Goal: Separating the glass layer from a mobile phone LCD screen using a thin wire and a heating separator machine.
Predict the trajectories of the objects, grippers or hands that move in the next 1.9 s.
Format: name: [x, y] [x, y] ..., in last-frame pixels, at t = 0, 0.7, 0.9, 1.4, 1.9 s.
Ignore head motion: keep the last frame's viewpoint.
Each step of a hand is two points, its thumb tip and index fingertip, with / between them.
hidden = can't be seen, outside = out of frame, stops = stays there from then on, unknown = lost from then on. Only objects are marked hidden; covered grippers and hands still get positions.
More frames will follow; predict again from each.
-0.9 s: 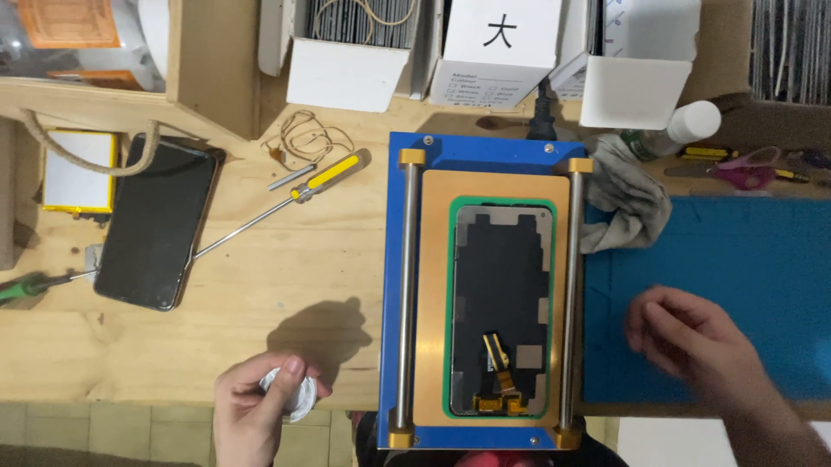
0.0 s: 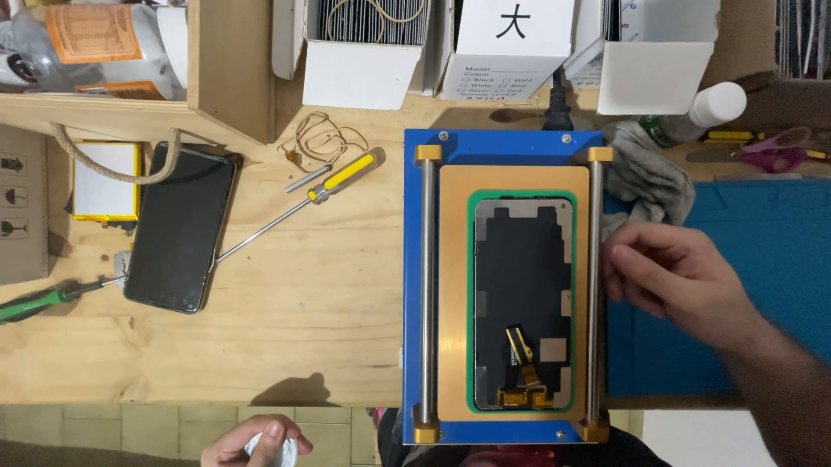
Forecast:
small white spool of thin wire: [274, 451] [284, 426] [298, 404] [337, 371] [357, 334]
left hand: [281, 422]/[299, 442] [278, 395]/[302, 415] [300, 379]/[316, 394] [342, 342]/[352, 364] [375, 315]/[378, 313]
right hand: [617, 254]/[607, 276] [623, 288]/[617, 308] [630, 306]/[624, 333] [651, 341]/[648, 373] [665, 371]/[662, 407]

